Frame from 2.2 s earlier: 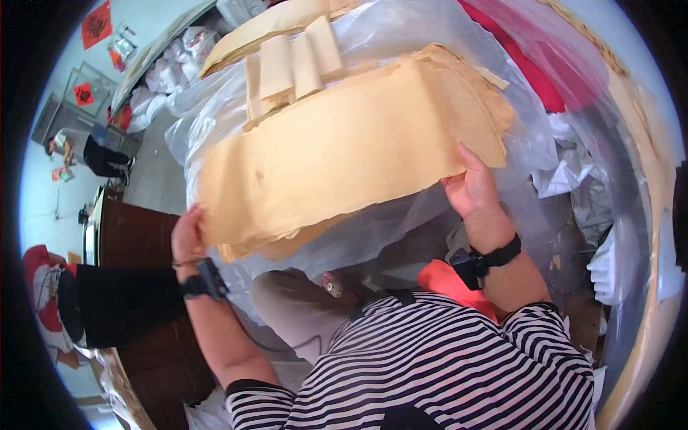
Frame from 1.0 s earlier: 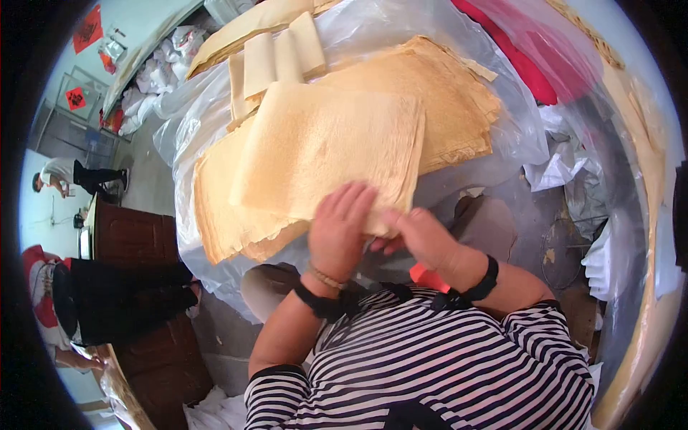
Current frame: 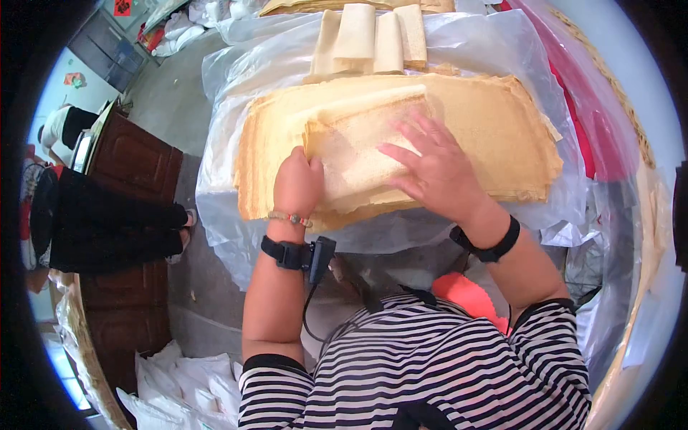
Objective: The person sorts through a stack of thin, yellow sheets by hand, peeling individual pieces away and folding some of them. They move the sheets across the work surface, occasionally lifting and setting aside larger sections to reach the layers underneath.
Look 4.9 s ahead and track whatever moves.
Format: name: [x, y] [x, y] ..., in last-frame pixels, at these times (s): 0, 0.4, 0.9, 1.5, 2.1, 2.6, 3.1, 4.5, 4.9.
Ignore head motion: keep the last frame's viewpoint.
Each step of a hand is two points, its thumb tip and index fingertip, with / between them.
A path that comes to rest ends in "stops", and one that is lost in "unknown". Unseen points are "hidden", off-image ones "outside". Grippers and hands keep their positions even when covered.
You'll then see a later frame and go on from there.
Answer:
thin yellow sheet bundle: [363, 148] [373, 138] [379, 146] [388, 152] [422, 40] stops
thin yellow sheet bundle: hidden hidden hidden hidden [397, 145] [397, 145] [388, 132] [409, 126] [422, 93]
left hand: [315, 156]/[306, 160] [353, 175]/[346, 144] [317, 156]/[313, 163] [367, 135]/[364, 121] [396, 35]/[386, 32] [250, 229]/[253, 224] [239, 220]/[237, 208] [310, 144]/[329, 135] outside
right hand: [399, 175]/[393, 134] [427, 157]/[412, 137] [444, 128]/[444, 124] [446, 129]/[432, 113] [505, 180]/[503, 167] [296, 219]/[286, 199] [275, 199]/[270, 190] [379, 323]/[366, 307] [461, 163]/[465, 144]

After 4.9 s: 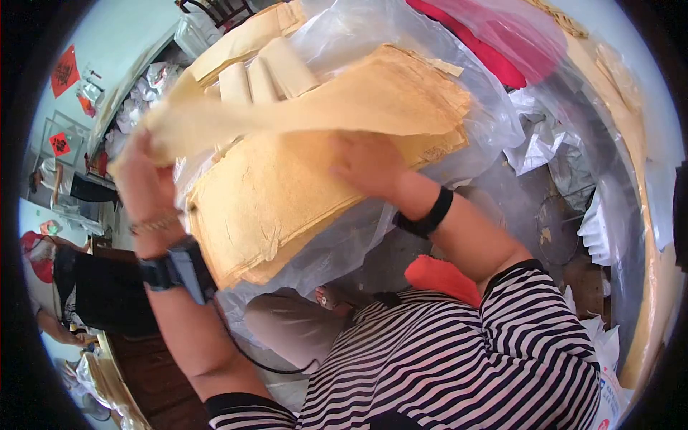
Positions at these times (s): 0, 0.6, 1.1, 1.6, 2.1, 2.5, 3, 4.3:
thin yellow sheet bundle: [312, 113] [316, 159] [306, 156] [325, 145] [324, 140] [325, 138] [337, 136] [297, 161]
left hand: [150, 131]/[153, 118] [222, 242]/[226, 232] [196, 244]/[201, 234] [215, 179]/[209, 152] [356, 163]/[352, 142] [372, 173]/[359, 146] [291, 206]/[281, 184] [257, 194]/[244, 179]
right hand: [340, 167]/[338, 146] [416, 107]/[408, 111] [447, 113]/[445, 109] [450, 106]/[443, 101] [401, 111]/[390, 110] [395, 113]/[386, 113] [437, 93]/[428, 91] [264, 182]/[262, 147]

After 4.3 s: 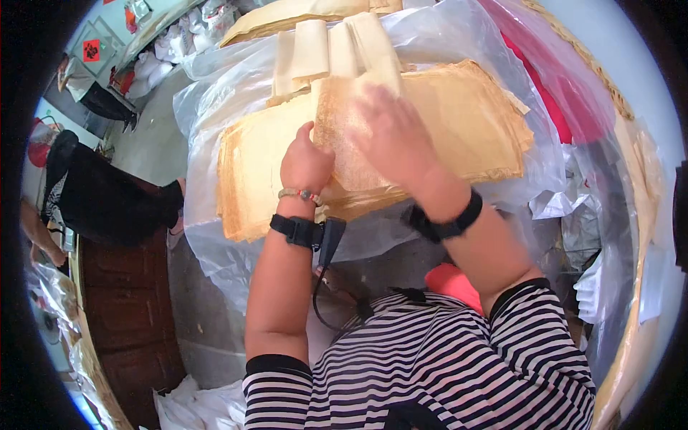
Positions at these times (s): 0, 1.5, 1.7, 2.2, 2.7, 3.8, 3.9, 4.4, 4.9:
thin yellow sheet bundle: [360, 134] [407, 140] [405, 144] [409, 162] [396, 163] [371, 42] stops
left hand: [324, 149]/[311, 129] [382, 195]/[401, 147] [365, 181]/[378, 141] [373, 147]/[366, 156] [371, 134]/[359, 122] [239, 197]/[240, 188] [232, 242]/[232, 233] [243, 249]/[236, 235] [240, 248]/[236, 237]
right hand: [350, 137]/[358, 102] [465, 179]/[453, 167] [473, 174]/[461, 164] [476, 145]/[471, 144] [439, 169]/[437, 135] [380, 210]/[373, 197] [327, 223]/[318, 207] [268, 223]/[256, 200] [265, 223]/[256, 201]

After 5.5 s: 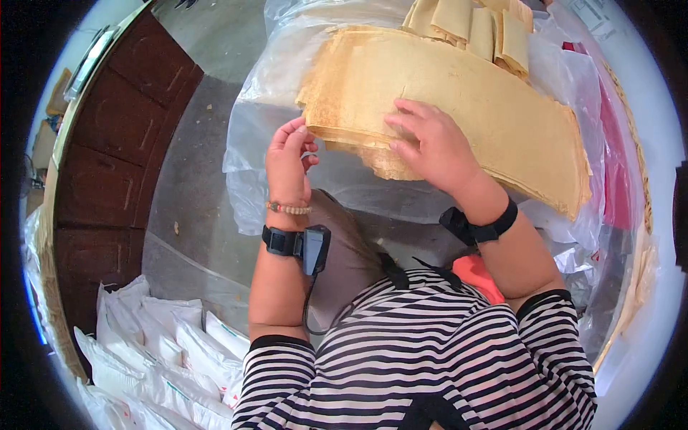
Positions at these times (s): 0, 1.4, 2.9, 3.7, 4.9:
thin yellow sheet bundle: [446, 105] [447, 108] [459, 114] stops
left hand: [303, 126]/[307, 122] [308, 106]/[316, 113] [334, 84]/[332, 86] [341, 70]/[343, 70] [342, 40]/[343, 39]
right hand: [398, 137]/[395, 119] [318, 106]/[328, 103] [365, 89]/[367, 87] [354, 61]/[364, 70] [358, 47]/[362, 50]

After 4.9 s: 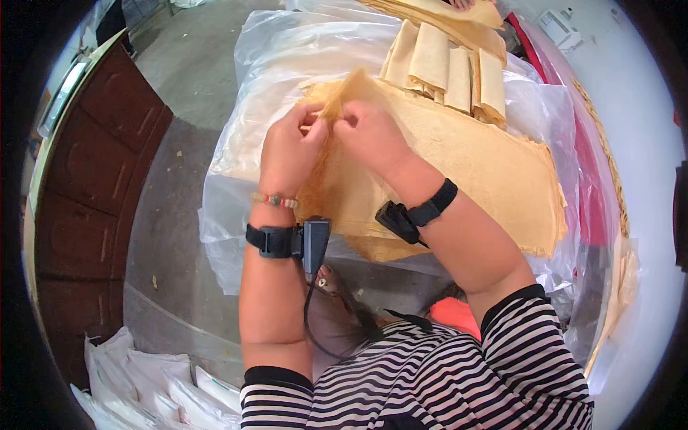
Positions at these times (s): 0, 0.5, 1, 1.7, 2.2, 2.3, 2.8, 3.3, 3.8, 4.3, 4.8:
thin yellow sheet bundle: [435, 167] [422, 168] [415, 169] [441, 159] [441, 159] [441, 159] [441, 159] [442, 150] [424, 157] stops
left hand: [322, 118]/[322, 113] [313, 118]/[321, 120] [305, 115]/[316, 116] [327, 147]/[311, 120] [545, 254]/[547, 245] [547, 254]/[550, 246] [545, 249]/[549, 244] [539, 253]/[550, 243] [548, 254]/[554, 245] stops
right hand: [339, 122]/[342, 123] [384, 90]/[382, 78] [389, 101]/[387, 90] [527, 255]/[520, 249] [571, 265]/[565, 256] [570, 257]/[562, 249] [563, 254]/[552, 251] [553, 255]/[544, 258] [546, 250]/[544, 250] [556, 248]/[551, 252] [563, 248]/[559, 249]

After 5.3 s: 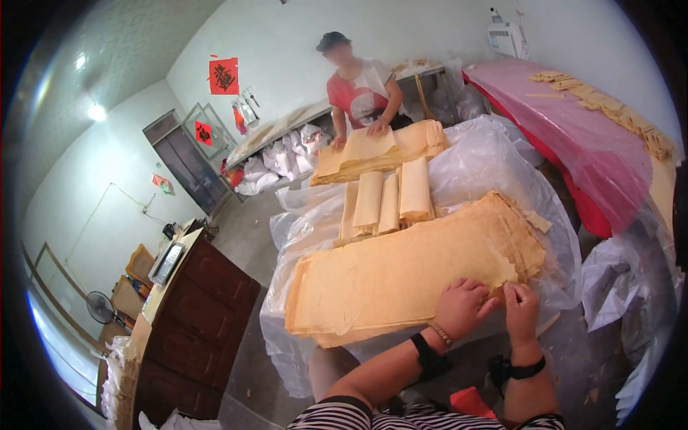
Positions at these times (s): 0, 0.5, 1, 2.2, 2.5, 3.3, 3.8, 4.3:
thin yellow sheet bundle: [400, 271] [396, 274] [398, 274] [408, 270] [412, 268] [419, 268] [424, 273] [418, 275]
left hand: [489, 300]/[485, 295] [488, 278]/[483, 282] [487, 280]/[484, 284] [443, 303]/[443, 300] [492, 288]/[489, 284] [447, 245]/[451, 254] [468, 249]/[463, 247] [432, 247]/[435, 243]
right hand: [509, 285]/[508, 287] [509, 285]/[512, 283] [506, 281]/[506, 278] [506, 281]/[492, 294] [513, 279]/[495, 293] [513, 281]/[499, 291] [513, 282]/[499, 294] [514, 286]/[500, 298]

